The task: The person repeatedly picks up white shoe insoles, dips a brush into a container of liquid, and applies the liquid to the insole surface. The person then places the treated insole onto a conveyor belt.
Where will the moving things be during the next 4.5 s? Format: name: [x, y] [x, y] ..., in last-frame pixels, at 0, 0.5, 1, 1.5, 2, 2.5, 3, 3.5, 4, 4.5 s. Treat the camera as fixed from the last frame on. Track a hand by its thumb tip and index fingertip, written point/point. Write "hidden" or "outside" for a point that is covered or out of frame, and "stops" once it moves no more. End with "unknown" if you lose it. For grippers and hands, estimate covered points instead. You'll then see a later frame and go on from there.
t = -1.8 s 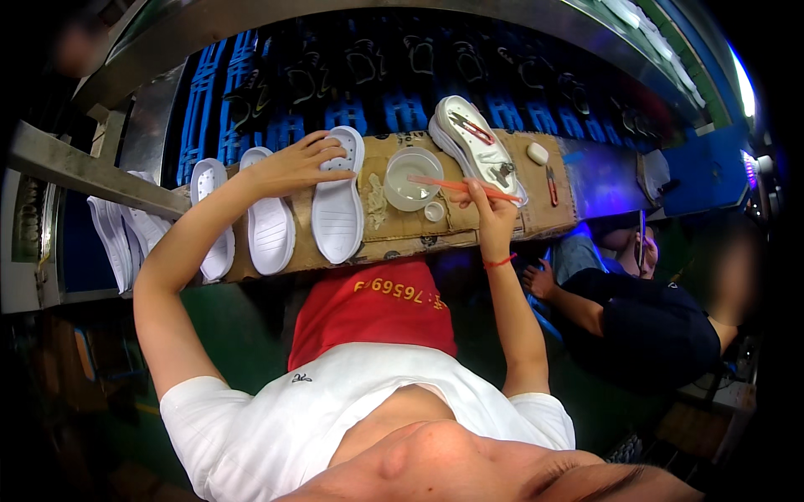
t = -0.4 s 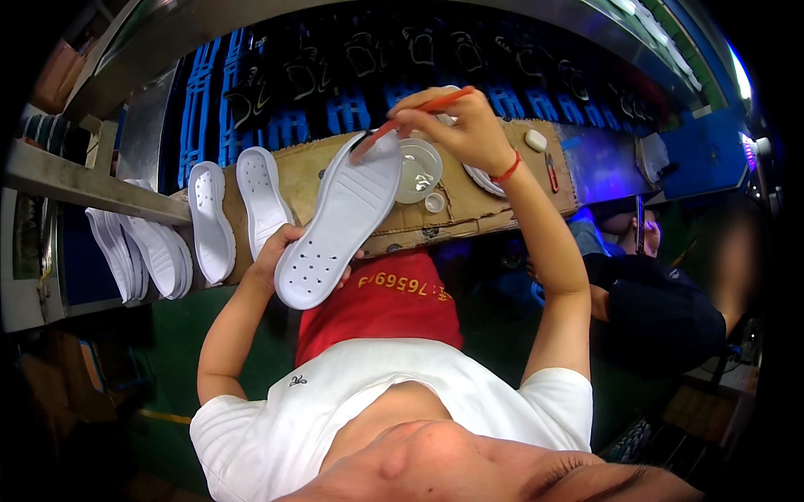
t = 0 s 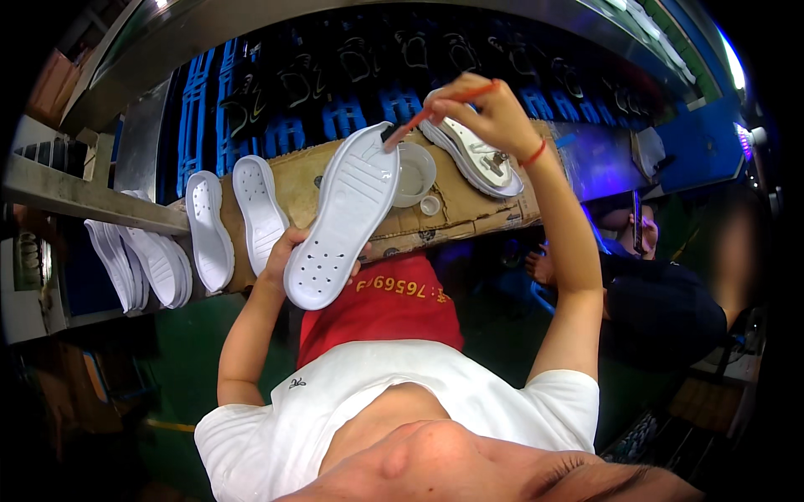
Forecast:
orange-handled brush: [437, 110] [433, 200] [353, 231] [418, 151] [375, 239] [553, 213] [458, 181] [443, 156] [418, 153] [402, 117]
white shoe sole: [344, 216] [306, 184] [300, 220] [285, 223] [325, 200] outside hidden hidden hidden hidden
white shoe sole: [260, 211] [260, 211] [260, 211] [260, 211] [260, 211] [260, 211] [262, 224] [284, 182] [325, 232] [333, 226]
left hand: [307, 232]/[357, 222] [322, 230]/[325, 182] [321, 238]/[299, 174] [333, 232]/[299, 180] [351, 232]/[349, 152] outside [247, 206]/[273, 194] [284, 218]/[268, 174] [295, 239]/[338, 236] [302, 226]/[356, 233]
right hand: [433, 111]/[428, 106] [432, 202]/[422, 199] [360, 220]/[348, 217] [419, 153]/[411, 148] [396, 232]/[378, 226] [576, 227]/[563, 208] [469, 176]/[459, 173] [447, 150]/[440, 153] [432, 141]/[418, 144] [401, 124]/[394, 119]

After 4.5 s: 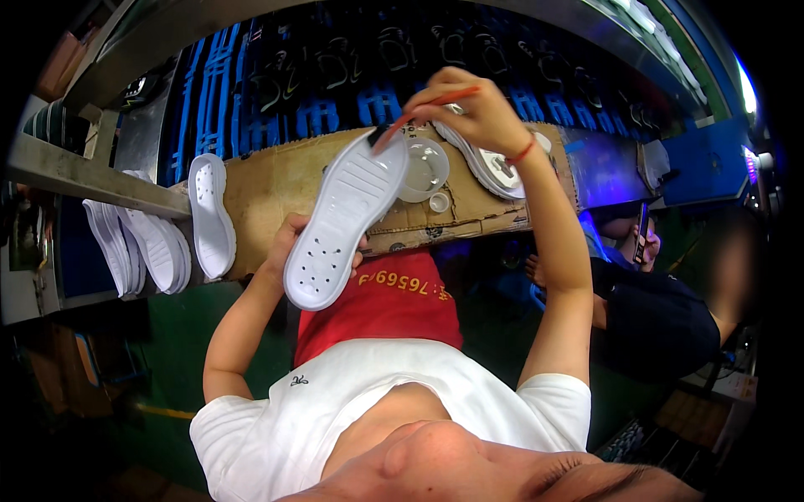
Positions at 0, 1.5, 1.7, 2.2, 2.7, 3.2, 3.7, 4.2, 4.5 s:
orange-handled brush: [421, 112] [385, 142] [432, 174] [592, 216] [499, 219] [468, 170] [457, 155] [435, 145] [390, 154]
white shoe sole: [344, 218] [283, 211] [293, 220] outside hidden hidden hidden hidden hidden
white shoe sole: [211, 216] [211, 216] [211, 216] [211, 216] [211, 216] [210, 222] [273, 175] [337, 217] [346, 229]
left hand: [310, 216]/[364, 226] [328, 225]/[297, 172] [337, 235]/[308, 178] [468, 30]/[490, 3] [346, 138]/[379, 119] [219, 201]/[224, 198] [248, 206]/[247, 166] [304, 227]/[348, 223] [311, 233]/[358, 234]
right hand: [420, 119]/[413, 113] [387, 144]/[379, 140] [432, 172]/[425, 170] [601, 232]/[591, 213] [519, 218]/[504, 210] [481, 165]/[469, 163] [462, 150]/[455, 151] [454, 131]/[437, 135] [393, 157]/[382, 149]

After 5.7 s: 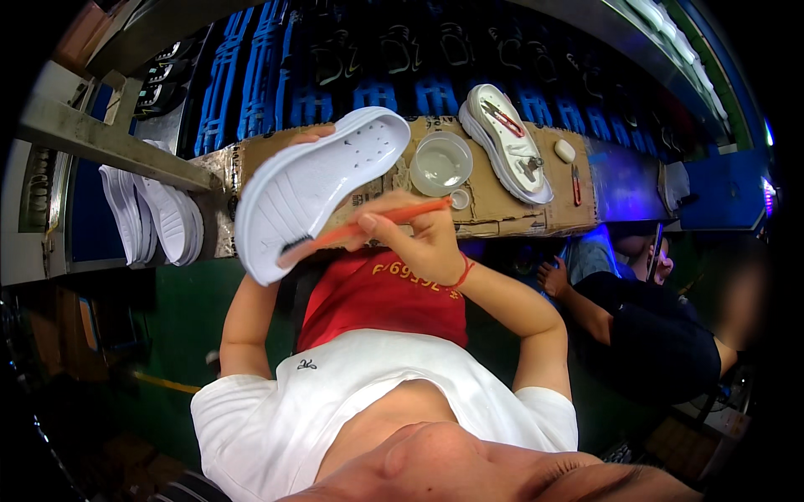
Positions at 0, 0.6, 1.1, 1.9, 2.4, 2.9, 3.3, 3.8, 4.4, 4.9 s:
orange-handled brush: [364, 227] [461, 160] [618, 241] [401, 217] [239, 201] [223, 197] [251, 195] [358, 203] [302, 193] [297, 199]
white shoe sole: [317, 188] [319, 196] [577, 23] hidden hidden hidden hidden hidden hidden hidden
stack of white shoe soles: [127, 216] [127, 216] [127, 216] [122, 211] [146, 197] [154, 223] [190, 252] [256, 215] [217, 183] [216, 182]
stack of white shoe soles: [172, 218] [172, 218] [172, 218] [172, 218] [172, 218] [177, 207] [200, 228] [280, 198] [243, 179] [243, 179]
white shoe sole: hidden hidden hidden [162, 210] [162, 210] [176, 204] [200, 222] [284, 192] [250, 172] [249, 173]
white shoe sole: hidden hidden hidden hidden [134, 202] [143, 230] [178, 262] [238, 223] [202, 185] [203, 183]
left hand: [337, 208]/[321, 140] [360, 208]/[333, 150] [540, 63]/[555, 41] [130, 206]/[107, 206] [138, 205]/[140, 213] [165, 233]/[161, 231] [213, 267]/[205, 262] [273, 252]/[237, 231] [224, 213]/[214, 195] [216, 198]/[204, 181]
right hand: [371, 218]/[358, 207] [463, 161]/[456, 156] [623, 260]/[616, 238] [406, 204]/[404, 214] [227, 206]/[240, 203] [202, 219]/[215, 198] [246, 224]/[246, 201] [326, 220]/[332, 197] [280, 194]/[296, 168] [281, 199]/[292, 165]

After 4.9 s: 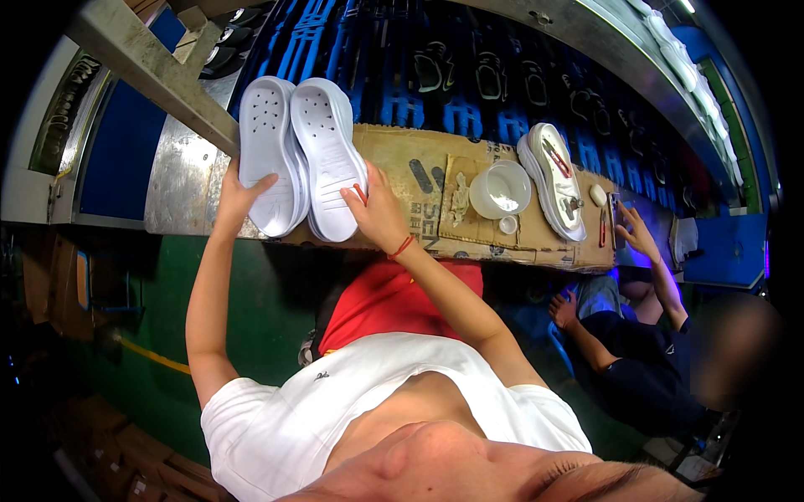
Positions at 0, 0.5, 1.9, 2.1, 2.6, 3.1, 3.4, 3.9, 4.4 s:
orange-handled brush: [361, 195] [345, 188] [544, 184] [539, 182] [541, 185] [465, 169] [546, 146] [515, 203] [448, 220]
stack of white shoe soles: [278, 158] [269, 163] [321, 160] stops
stack of white shoe soles: [330, 162] [324, 159] [395, 163] stops
white shoe sole: [328, 158] [319, 156] [412, 133] [410, 167] [420, 205] [444, 225] [447, 211] [420, 165] [413, 192]
white shoe sole: [268, 156] [257, 162] [295, 161] stops
left hand: [272, 175]/[258, 154] [259, 181]/[250, 161] [364, 143]/[365, 125] [371, 196]/[384, 171] [368, 208]/[410, 212] [395, 212]/[437, 226] [395, 208]/[438, 214] [403, 219]/[407, 168] [427, 220]/[406, 153]
right hand: [345, 191]/[361, 160] [323, 189]/[352, 152] [544, 181]/[537, 179] [540, 178]/[535, 177] [554, 178]/[541, 180] [471, 173]/[464, 162] [544, 150]/[541, 141] [512, 208]/[508, 203] [454, 218]/[442, 209]

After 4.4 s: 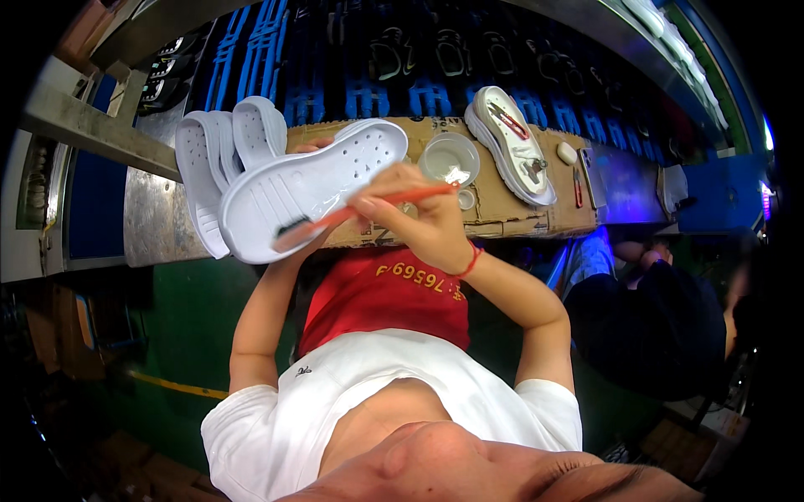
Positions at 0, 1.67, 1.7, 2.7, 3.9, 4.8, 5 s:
orange-handled brush: [364, 208] [512, 201] [510, 197] [488, 149] [482, 141] [376, 184] [403, 122]
white shoe sole: [200, 183] [200, 183] [200, 183] [279, 152] [384, 187] [336, 190] [334, 192]
left hand: [355, 212]/[321, 149] [254, 121]/[277, 110] [233, 142]/[252, 133] [252, 198]/[270, 161] [350, 206]/[387, 191] [366, 214]/[346, 144] [371, 212]/[349, 154]
right hand: [368, 205]/[358, 198] [529, 202]/[517, 193] [527, 197]/[515, 188] [493, 143]/[486, 146] [484, 145]/[477, 140] [386, 185]/[370, 181] [412, 129]/[401, 125]

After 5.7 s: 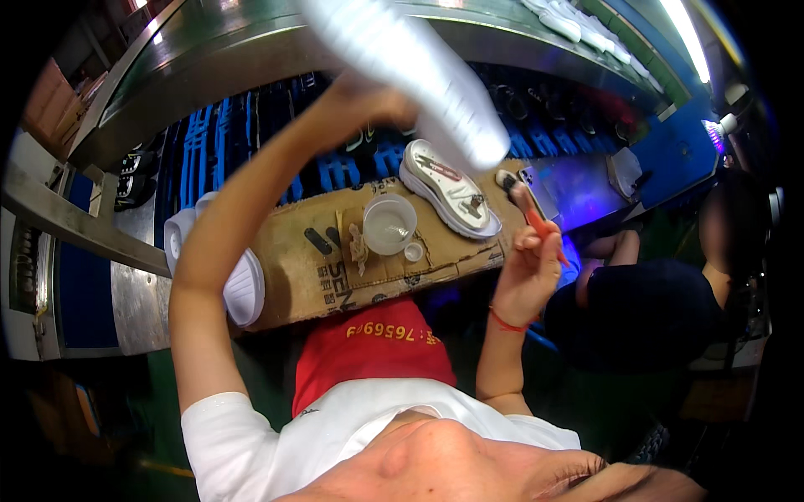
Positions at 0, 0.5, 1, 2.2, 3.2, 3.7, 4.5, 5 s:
orange-handled brush: [535, 220] [469, 243] [431, 214] [377, 189] [397, 227] [314, 261] [389, 255] [554, 251]
white shoe sole: [244, 284] [244, 284] [230, 260] [323, 283] [287, 248] [274, 264] [328, 248] outside
left hand: [407, 101]/[424, 73] [267, 149]/[292, 133] [225, 229]/[239, 225] [288, 289]/[334, 289] [314, 286]/[302, 235] [316, 278]/[288, 228] [360, 275]/[348, 214] outside
right hand: [550, 237]/[534, 220] [490, 242]/[475, 237] [441, 208]/[433, 207] [376, 194]/[366, 192] [403, 231]/[397, 229] [318, 265]/[309, 260] [422, 240]/[405, 238] [573, 258]/[561, 246]

